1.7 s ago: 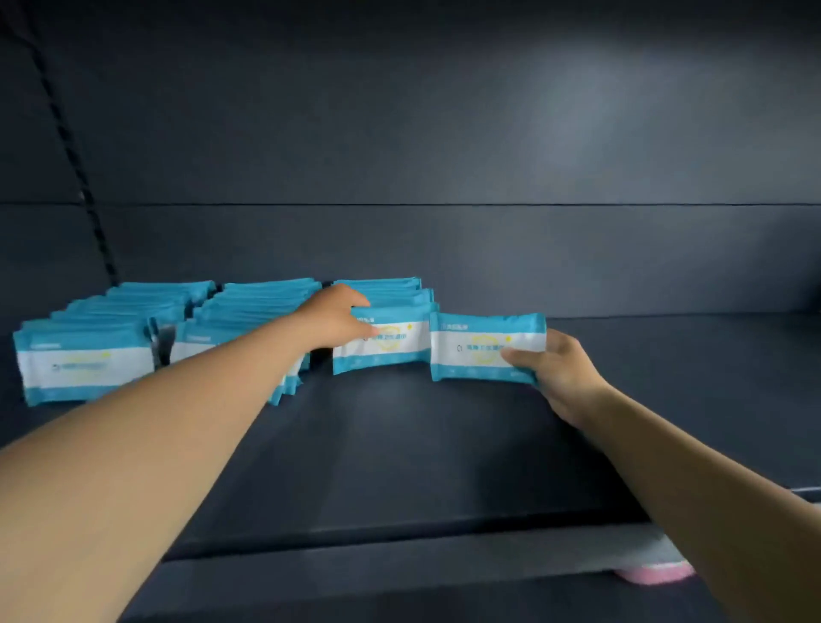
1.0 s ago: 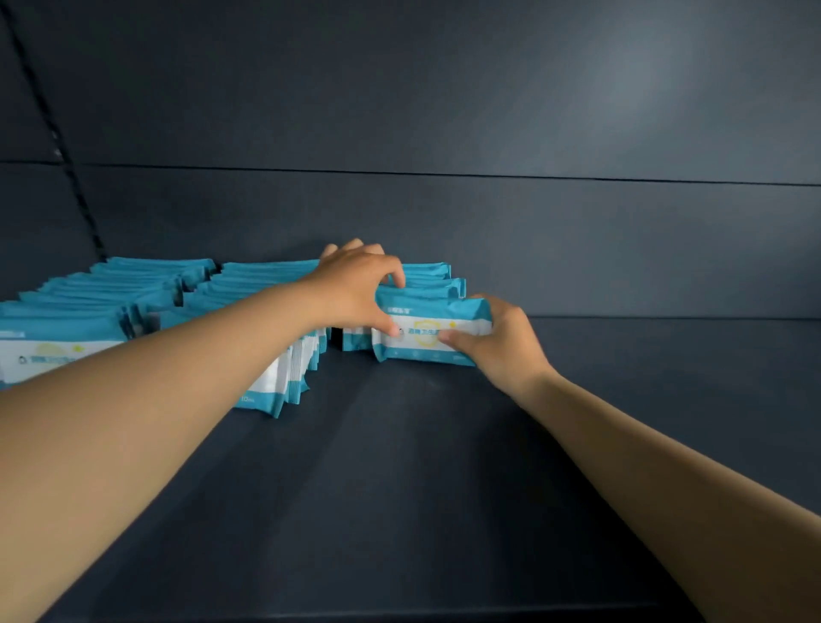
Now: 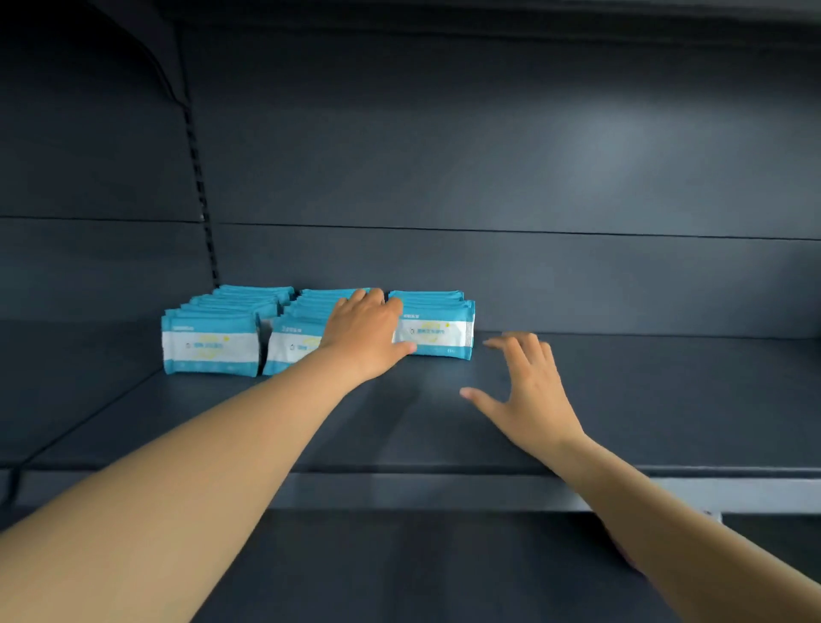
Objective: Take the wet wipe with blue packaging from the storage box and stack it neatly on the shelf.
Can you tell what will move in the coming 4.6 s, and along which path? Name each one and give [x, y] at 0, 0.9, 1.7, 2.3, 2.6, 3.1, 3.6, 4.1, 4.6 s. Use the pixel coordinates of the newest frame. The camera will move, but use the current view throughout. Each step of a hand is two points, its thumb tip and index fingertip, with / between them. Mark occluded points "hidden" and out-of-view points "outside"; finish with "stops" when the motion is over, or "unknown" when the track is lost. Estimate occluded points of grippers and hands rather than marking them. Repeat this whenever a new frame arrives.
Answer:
blue wet wipe pack: hidden outside outside outside outside outside outside [417, 366] [420, 337]
blue wet wipe pack: hidden outside outside outside outside outside outside [580, 388] [528, 360]
left hand: [419, 338]/[398, 309] outside outside outside outside outside outside [417, 351]/[421, 331] [419, 324]/[417, 311]
right hand: [462, 390]/[485, 343] outside outside outside outside outside outside [608, 394]/[603, 376] [547, 361]/[547, 352]

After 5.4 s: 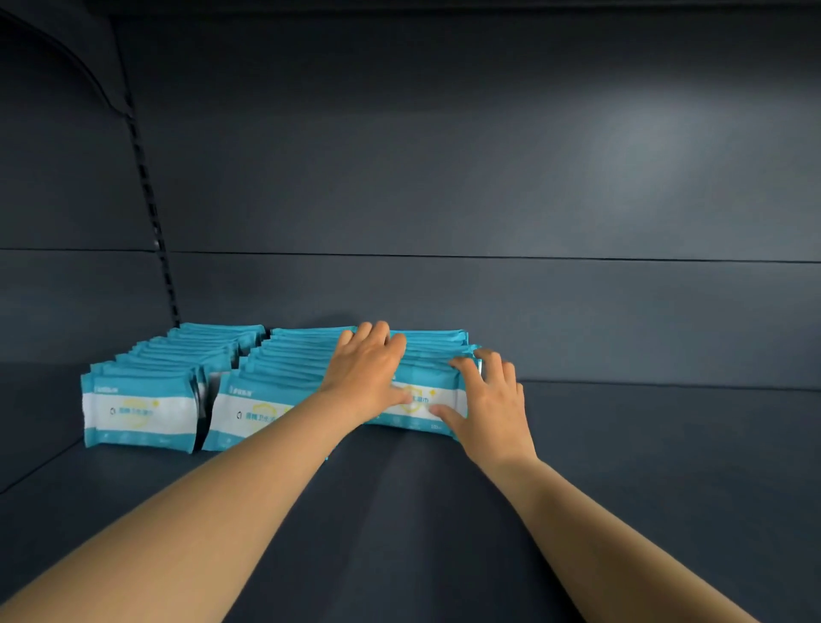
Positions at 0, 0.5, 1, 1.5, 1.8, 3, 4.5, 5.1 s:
blue wet wipe pack: outside outside outside outside outside outside [408, 402] hidden
blue wet wipe pack: outside outside outside outside outside outside [552, 445] [421, 420]
left hand: [420, 387]/[401, 349] [365, 460]/[353, 398] outside outside outside outside [403, 382]/[400, 359] [426, 414]/[427, 365]
right hand: [430, 401]/[452, 357] [440, 538]/[468, 469] outside outside outside outside [574, 443]/[574, 430] [438, 416]/[451, 390]

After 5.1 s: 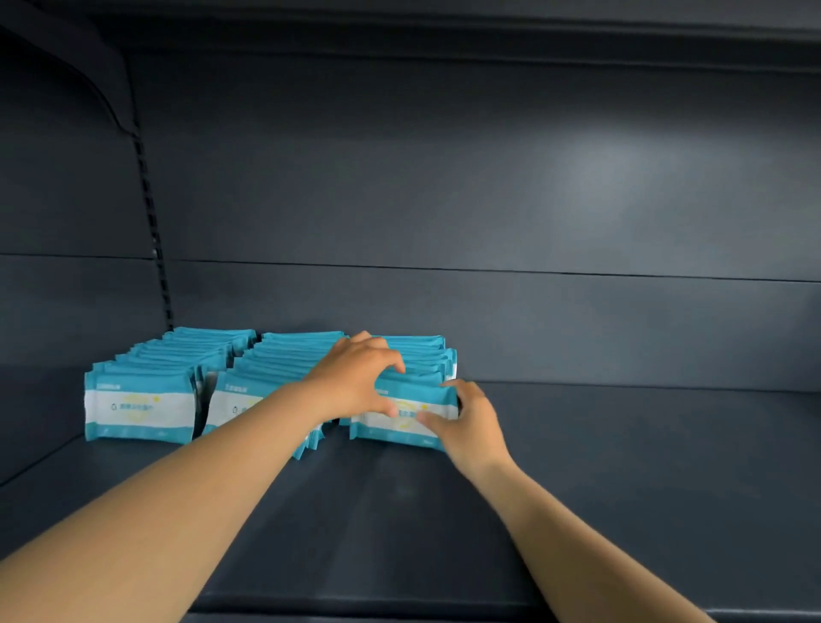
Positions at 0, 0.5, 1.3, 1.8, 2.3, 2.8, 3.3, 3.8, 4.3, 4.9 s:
blue wet wipe pack: outside outside outside outside outside outside outside outside outside [588, 580]
left hand: [405, 408]/[407, 365] [395, 398]/[391, 362] outside/[230, 556] outside outside outside outside outside outside outside/[315, 592]
right hand: [417, 410]/[428, 387] [410, 399]/[435, 363] outside/[394, 575] outside outside outside outside outside outside [663, 566]/[663, 561]

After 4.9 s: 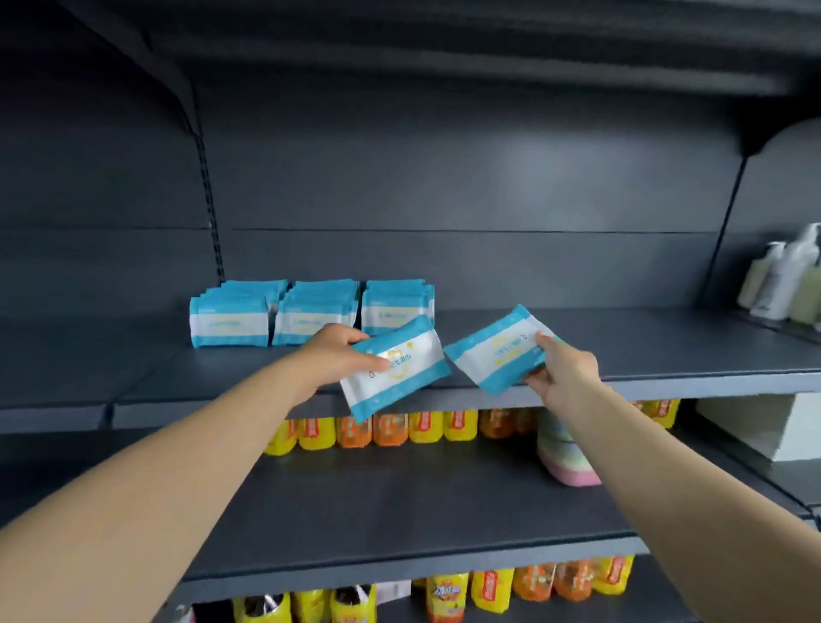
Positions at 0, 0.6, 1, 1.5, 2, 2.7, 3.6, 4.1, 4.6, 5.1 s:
blue wet wipe pack: [395, 367] [403, 320] [400, 321] [388, 316] hidden hidden hidden hidden hidden hidden
blue wet wipe pack: [503, 349] [486, 314] [473, 323] [431, 330] [394, 329] stops
left hand: [392, 364]/[386, 356] [407, 313]/[393, 296] [397, 316]/[394, 301] [403, 320]/[398, 290] [396, 327]/[390, 293] [390, 327]/[382, 291] outside outside outside outside
right hand: [531, 335]/[535, 342] [477, 281]/[483, 287] [474, 322]/[458, 298] [443, 318]/[427, 310] [404, 324]/[405, 291] [411, 324]/[413, 289] outside/[374, 617] outside outside outside

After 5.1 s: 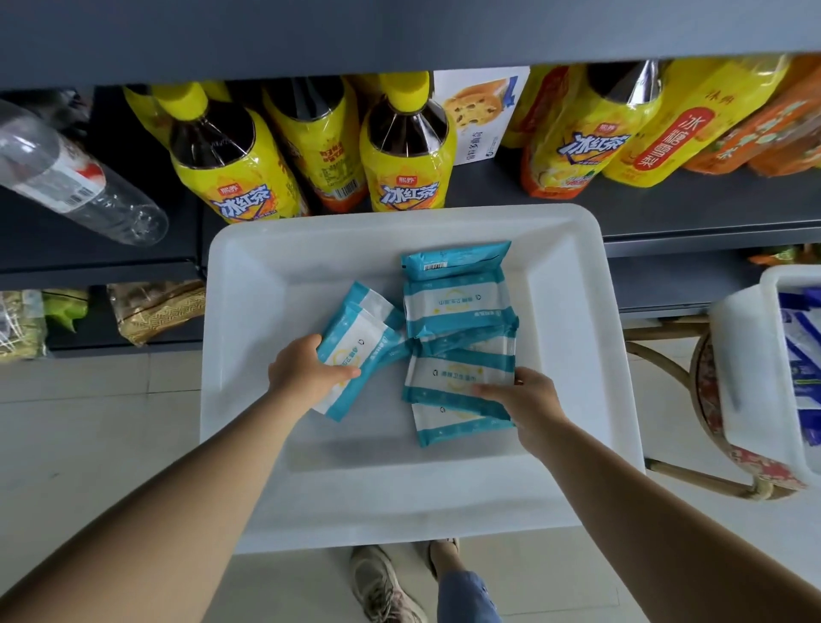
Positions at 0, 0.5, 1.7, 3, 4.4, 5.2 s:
blue wet wipe pack: [349, 360] [325, 356] hidden hidden hidden hidden
blue wet wipe pack: [459, 379] [472, 396] hidden hidden hidden hidden
left hand: [358, 369]/[334, 355] [336, 351]/[327, 346] unknown
right hand: [467, 390]/[483, 379] [481, 408]/[483, 396] unknown

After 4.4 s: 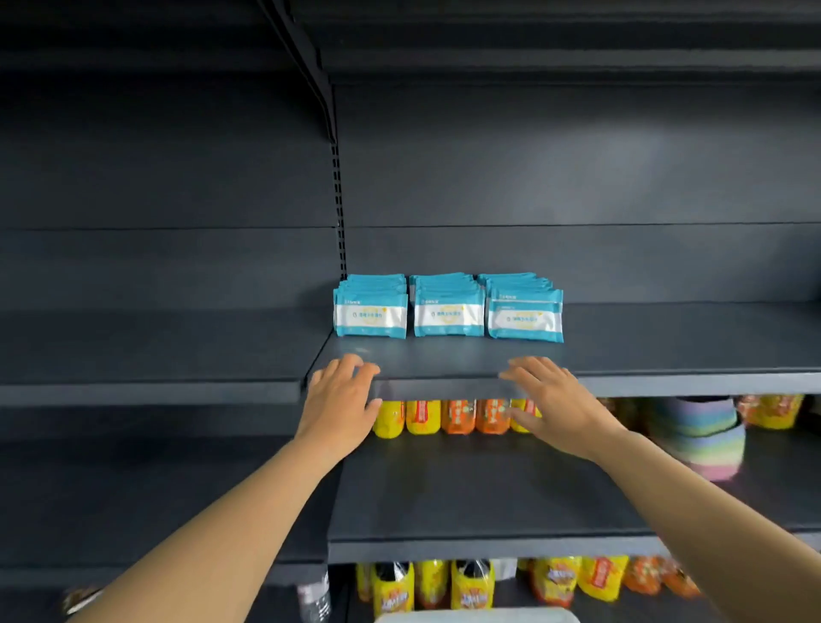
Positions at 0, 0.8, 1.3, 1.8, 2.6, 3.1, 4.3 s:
blue wet wipe pack: outside outside outside outside outside [520, 416] [454, 301]
blue wet wipe pack: outside outside outside outside outside [679, 417] [521, 306]
left hand: [383, 382]/[381, 352] outside outside outside outside [497, 405]/[491, 386] [449, 307]/[447, 283]
right hand: [501, 405]/[494, 367] outside outside outside outside [677, 411]/[661, 389] [521, 322]/[524, 289]

